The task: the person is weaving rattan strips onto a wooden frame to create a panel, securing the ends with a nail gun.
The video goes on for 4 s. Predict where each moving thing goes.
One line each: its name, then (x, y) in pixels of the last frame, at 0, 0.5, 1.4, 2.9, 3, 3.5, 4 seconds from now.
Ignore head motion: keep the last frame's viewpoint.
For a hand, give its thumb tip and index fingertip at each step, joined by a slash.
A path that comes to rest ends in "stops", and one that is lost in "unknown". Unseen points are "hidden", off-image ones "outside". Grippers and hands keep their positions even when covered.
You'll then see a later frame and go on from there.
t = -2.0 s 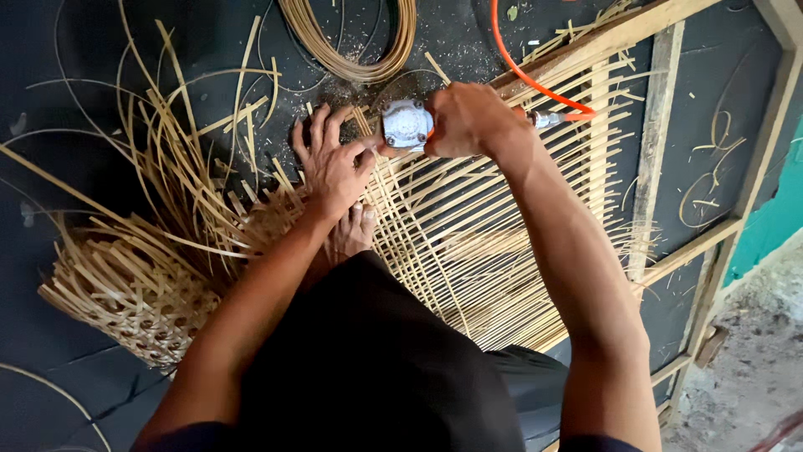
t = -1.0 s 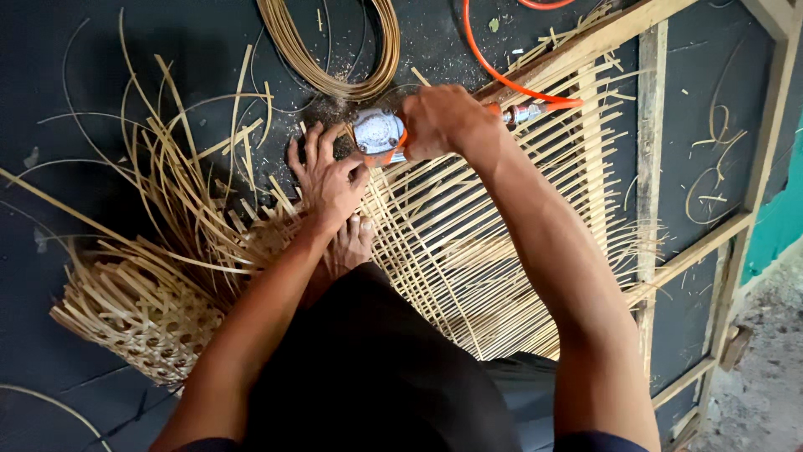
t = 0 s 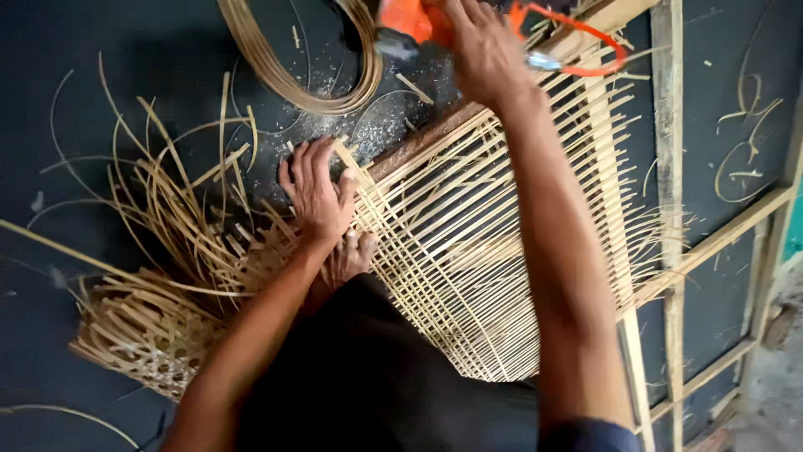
orange pneumatic nail gun: (433, 20) (421, 36) stops
long thin rattan strip: (454, 289) (454, 289) (481, 348) (490, 352) (500, 360) (479, 341) (477, 339)
left hand: (351, 173)/(334, 145) (362, 166)/(344, 138) (421, 257)/(424, 256) (447, 302)/(450, 291) (473, 308)/(474, 297) (426, 326)/(436, 314) (458, 348)/(465, 338)
right hand: (457, 60)/(438, 2) (440, 196)/(444, 190) (471, 323)/(469, 324) (456, 332)/(461, 322) (462, 337)/(473, 332) (462, 346)/(465, 332) (472, 368)/(471, 351)

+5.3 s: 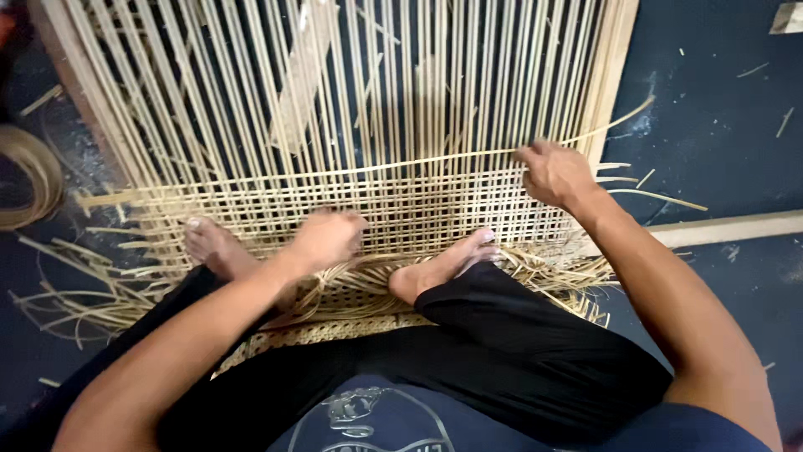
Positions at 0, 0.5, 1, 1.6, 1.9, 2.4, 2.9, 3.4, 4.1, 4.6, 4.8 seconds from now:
long thin rattan strip: (408, 163) (391, 168) (383, 187) (407, 178) (271, 196) (254, 173) (240, 180) (262, 175) (261, 181) (271, 168) (284, 168)
left hand: (354, 240)/(355, 232) (224, 184)/(232, 174) (214, 210)/(230, 189) (305, 224)/(297, 221) (246, 195)/(227, 221) (246, 178)/(248, 183) (239, 181)/(236, 197) (250, 182)/(246, 186) (246, 185)/(256, 188) (256, 178)/(257, 185) (266, 176)/(266, 181)
right hand: (525, 187)/(513, 165) (332, 188)/(333, 176) (367, 189)/(373, 193) (526, 131)/(534, 139) (289, 187)/(288, 178) (270, 172)/(277, 162) (248, 201)/(258, 177) (280, 176)/(287, 176) (287, 179)/(289, 176) (293, 160)/(299, 155) (313, 163)/(319, 161)

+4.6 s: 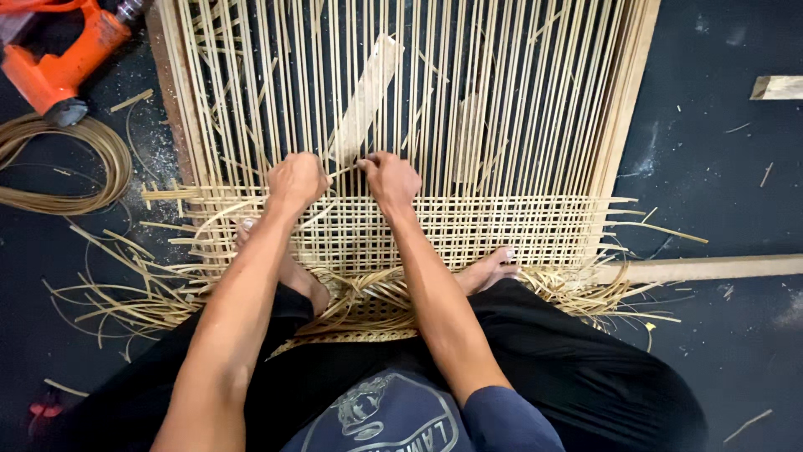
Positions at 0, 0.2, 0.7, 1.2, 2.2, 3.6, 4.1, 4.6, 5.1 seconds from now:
long thin rattan strip: (336, 175) (348, 175) (353, 170) (341, 175) (366, 176) (379, 167) (386, 168) (386, 169) (393, 167)
left hand: (319, 183)/(318, 190) (329, 181)/(328, 187) (320, 176)/(319, 188) (304, 176)/(300, 190) (328, 181)/(326, 185) (326, 183)/(328, 185) (326, 181)/(326, 187) (321, 176)/(320, 181) (329, 181)/(330, 184)
right hand: (361, 167)/(365, 164) (379, 171)/(380, 171) (390, 171)/(393, 172) (385, 172)/(392, 165) (421, 170)/(428, 167) (440, 165)/(441, 164) (452, 164)/(454, 165) (460, 163)/(469, 165) (463, 165)/(467, 165)

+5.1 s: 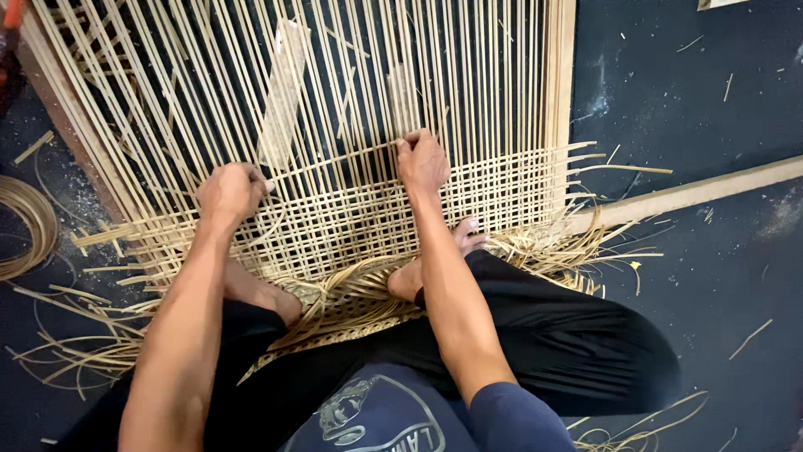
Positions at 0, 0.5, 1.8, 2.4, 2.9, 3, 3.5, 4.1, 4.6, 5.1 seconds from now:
long thin rattan strip: (326, 162) (327, 160) (308, 163) (316, 161) (349, 157) (344, 157) (333, 159) (312, 88) (329, 73) (327, 78)
short flat wooden slat: (284, 93) (284, 93) (281, 98) (292, 173) stops
left hand: (261, 190)/(264, 193) (263, 188)/(264, 190) (257, 160)/(255, 134) (256, 163)/(251, 135) (271, 179)/(257, 170) (264, 188)/(250, 178) (249, 182)/(254, 185) (224, 139)/(234, 136) (243, 118)/(245, 121) (233, 119)/(237, 117)
right hand: (400, 144)/(405, 143) (405, 145)/(413, 147) (298, 47)/(281, 19) (336, 75)/(339, 49) (429, 157)/(428, 150) (422, 146)/(427, 142) (414, 131)/(416, 132) (387, 32)/(397, 29) (411, 36)/(415, 44) (417, 36)/(419, 38)

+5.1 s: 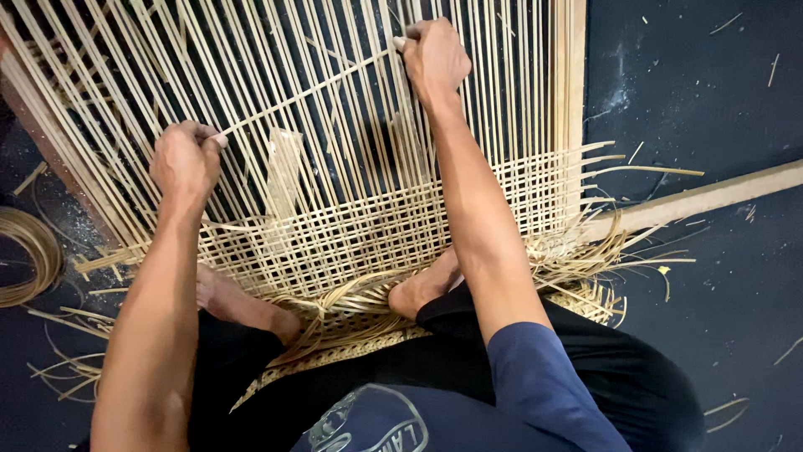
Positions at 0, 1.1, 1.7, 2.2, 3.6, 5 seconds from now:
long thin rattan strip: (307, 92) (399, 147) (409, 169) (430, 177) (452, 153) (481, 140)
left hand: (211, 142)/(216, 138) (266, 189)/(267, 189) (303, 206)/(305, 182) (322, 222)/(331, 201) (449, 179)/(449, 186) (462, 162)/(466, 166)
right hand: (404, 37)/(406, 40) (545, 162)/(542, 165) (520, 156)/(525, 146) (523, 169)/(526, 168) (462, 137)/(467, 128) (507, 116)/(514, 113)

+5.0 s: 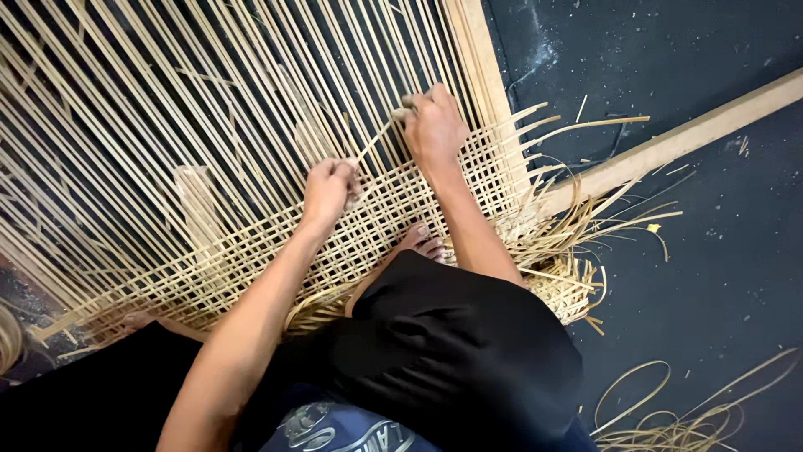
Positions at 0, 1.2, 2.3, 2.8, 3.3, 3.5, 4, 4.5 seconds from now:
long thin rattan strip: (373, 142) (383, 127) (398, 120) (402, 120) (405, 116) (410, 111) (457, 128) (517, 108)
left hand: (352, 170)/(360, 172) (346, 171)/(356, 168) (354, 166)/(361, 166) (355, 165)/(362, 162) (361, 156)/(365, 158) (361, 157)/(366, 159) (396, 189)/(380, 154) (521, 120)/(520, 96)
right hand: (398, 110)/(405, 104) (428, 98)/(425, 87) (452, 88)/(455, 83) (454, 75)/(464, 70) (460, 75)/(460, 60) (461, 75)/(470, 66) (553, 99)/(564, 110) (548, 82)/(559, 92)

